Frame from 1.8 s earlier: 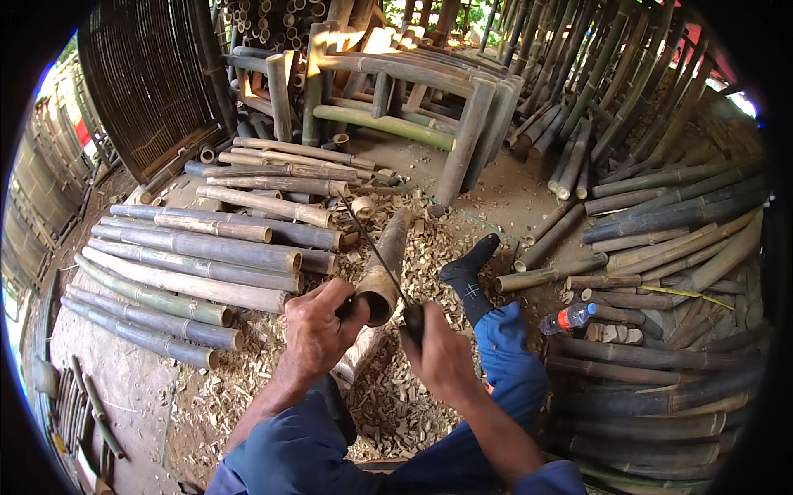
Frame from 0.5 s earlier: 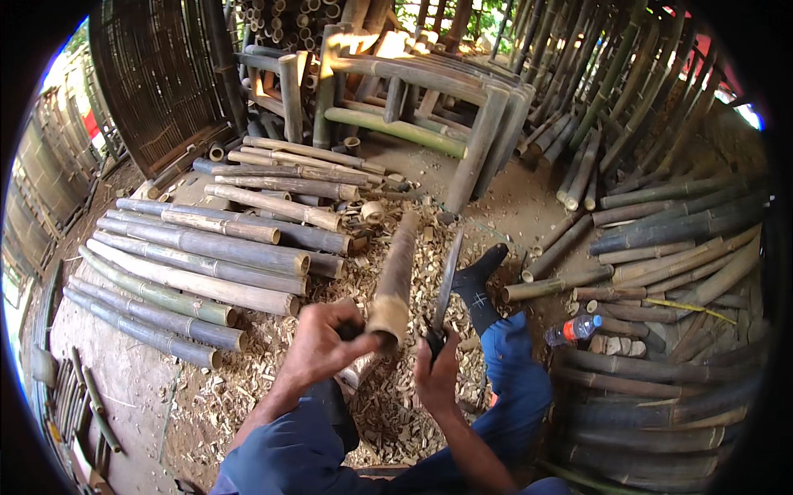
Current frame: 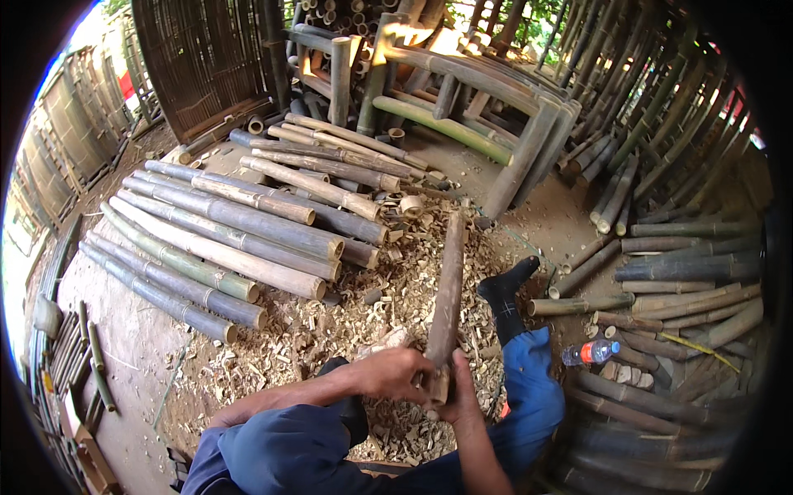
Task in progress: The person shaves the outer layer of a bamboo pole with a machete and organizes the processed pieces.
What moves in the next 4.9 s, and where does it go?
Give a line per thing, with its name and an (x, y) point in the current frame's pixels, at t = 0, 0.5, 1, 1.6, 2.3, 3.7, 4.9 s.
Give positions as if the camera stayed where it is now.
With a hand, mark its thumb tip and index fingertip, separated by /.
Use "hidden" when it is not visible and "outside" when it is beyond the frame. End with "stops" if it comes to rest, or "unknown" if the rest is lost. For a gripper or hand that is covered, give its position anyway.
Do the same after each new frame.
tan bamboo pole with shaved end: (447, 301) (372, 209) (295, 184) stops
dark brown bamboo pole: (330, 167) (330, 167) (330, 167) (331, 164) (319, 178) (237, 321) (247, 300)
machete with black handle: (462, 338) (448, 365) (448, 365) (448, 365) (448, 365) (395, 344) (388, 342)
left hand: (428, 404)/(424, 383) (384, 373)/(378, 368) (382, 378)/(379, 369) (381, 380)/(378, 370) (330, 333)/(334, 328) (247, 299)/(240, 302) (266, 291)/(252, 277)
right hand: (457, 355)/(431, 355) (416, 310)/(433, 285) (335, 204)/(349, 184) (387, 179)/(392, 179) (387, 201)/(384, 206) (401, 386)/(416, 362) (397, 374)/(410, 370)

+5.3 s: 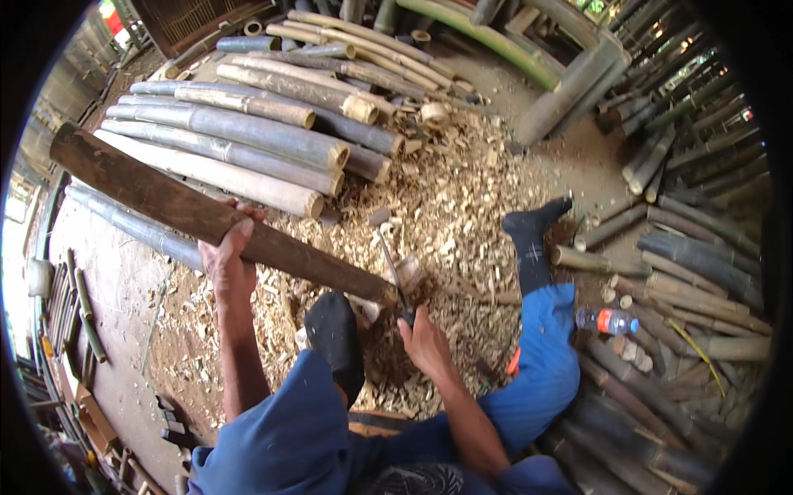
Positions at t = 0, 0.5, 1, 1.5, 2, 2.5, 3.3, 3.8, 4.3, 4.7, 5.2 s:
dark brown bamboo pole: (223, 224) (222, 237) (220, 241) (219, 233) (224, 230) (224, 239) (217, 252) (222, 240) (220, 235) (222, 233) (217, 238)
machete with black handle: (394, 277) (394, 274) (389, 265) (405, 258) (407, 276) (413, 273) (406, 268) (402, 282) (392, 275) (396, 277) (397, 271)
left hand: (247, 224)/(231, 200) (208, 227)/(205, 204) (231, 222)/(214, 210) (239, 217)/(220, 200) (246, 232)/(228, 198) (218, 214)/(217, 213) (204, 223)/(206, 222) (223, 212)/(214, 212) (221, 207)/(210, 198) (226, 206)/(214, 195) (221, 231)/(204, 207)

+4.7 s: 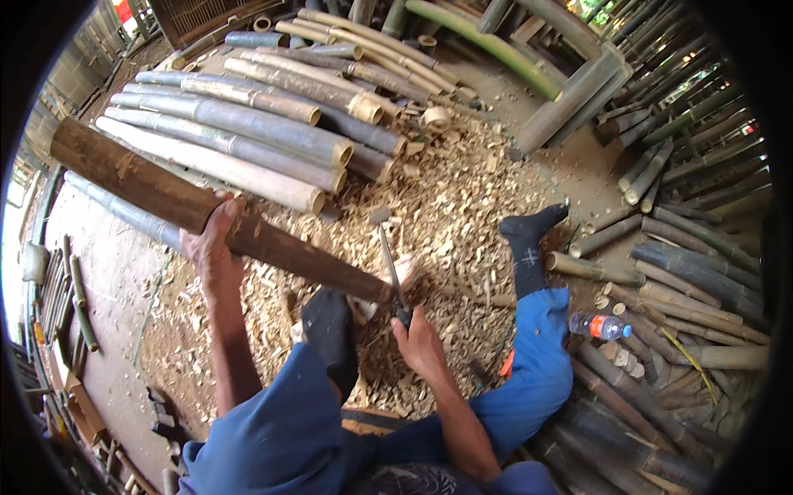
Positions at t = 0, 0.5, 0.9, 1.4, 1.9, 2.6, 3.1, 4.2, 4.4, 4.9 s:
dark brown bamboo pole: (223, 223) (217, 228) (218, 232) (218, 231) (216, 232) (222, 218) (217, 236) (210, 246) (202, 249) (208, 227)
machete with black handle: (393, 275) (394, 269) (388, 273) (387, 268) (401, 252) (393, 272) (389, 273) (418, 269) (396, 274) (387, 266)
left hand: (229, 196)/(217, 185) (223, 220)/(207, 196) (196, 211)/(197, 202) (220, 199)/(206, 202) (213, 205)/(202, 195) (225, 199)/(209, 178) (190, 223)/(187, 200) (205, 238)/(190, 200) (200, 241)/(183, 204) (266, 223)/(222, 190)

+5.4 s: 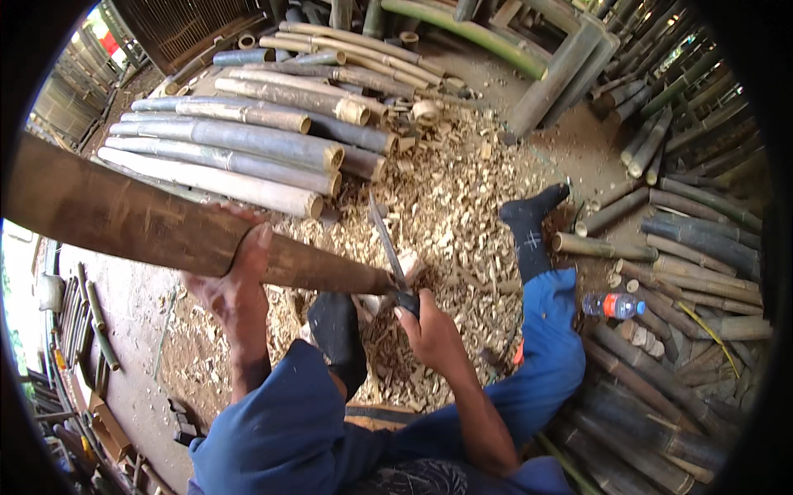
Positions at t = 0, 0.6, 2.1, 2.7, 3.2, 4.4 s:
dark brown bamboo pole: (211, 240) (213, 247) (328, 90) (298, 272) (261, 268) (240, 239)
machete with black handle: (392, 255) (397, 248) (443, 263) (433, 274) (428, 277) (399, 258)
left hand: (261, 234)/(224, 207) (257, 254)/(218, 201) (289, 199)/(260, 166) (258, 282)/(261, 297) (228, 267)/(226, 266) (228, 206)/(201, 223)
right hand: (400, 312)/(417, 305) (401, 316)/(421, 307) (428, 313)/(435, 317) (425, 318)/(439, 320) (423, 321)/(443, 311) (409, 311)/(425, 308)

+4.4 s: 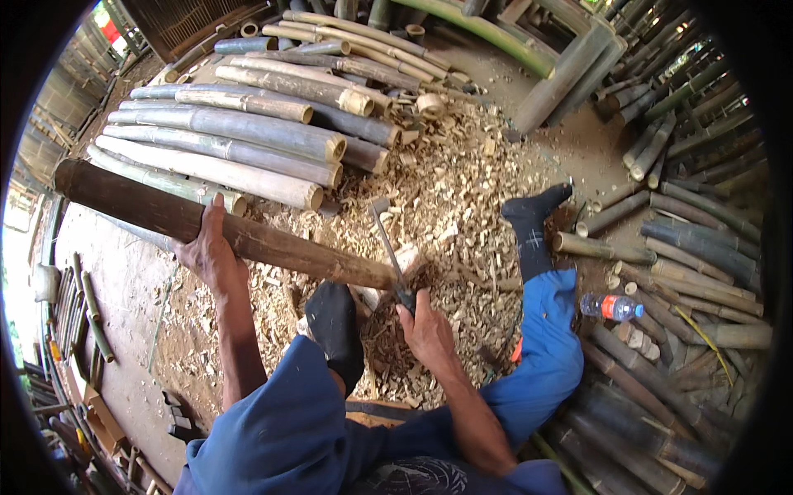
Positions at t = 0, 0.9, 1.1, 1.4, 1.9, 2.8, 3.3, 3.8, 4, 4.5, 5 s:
machete with black handle: (392, 255) (390, 255) (402, 263) (408, 247) (394, 265) (393, 256) (397, 250) (394, 249) (402, 265) (393, 262) (398, 258)
left hand: (218, 203)/(191, 220) (220, 206)/(206, 204) (230, 200)/(212, 197) (224, 212)/(209, 202) (203, 216)/(205, 212) (208, 211)/(198, 196) (207, 213)/(197, 188) (203, 208)/(203, 205) (212, 198)/(211, 193) (212, 190)/(210, 182) (210, 212)/(199, 193)

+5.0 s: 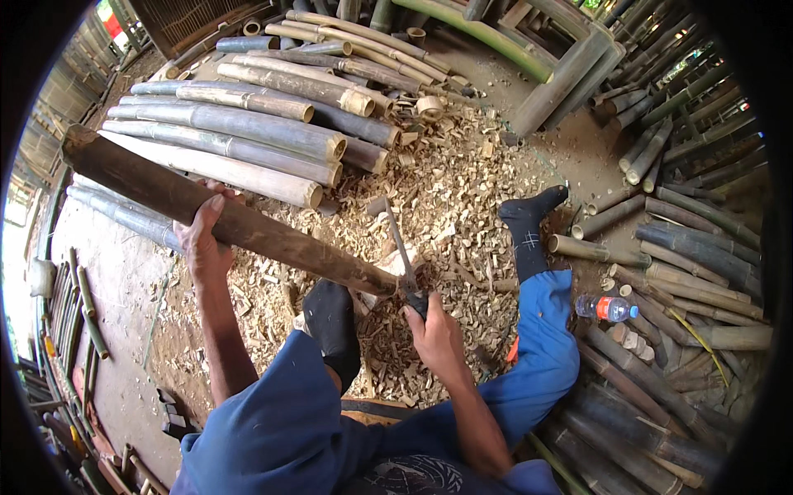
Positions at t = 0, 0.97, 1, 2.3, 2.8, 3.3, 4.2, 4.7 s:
dark brown bamboo pole: (228, 222) (227, 219) (228, 219) (224, 221) (228, 222) (227, 233) (222, 232) (221, 237)
machete with black handle: (403, 254) (397, 241) (404, 238) (403, 240) (421, 243) (415, 239) (426, 241) (420, 259)
left hand: (217, 201)/(206, 182) (216, 190)/(210, 185) (215, 190)/(209, 184) (212, 191)/(202, 184) (213, 203)/(198, 179) (201, 202)/(202, 197) (212, 221)/(195, 187) (212, 240)/(201, 194)

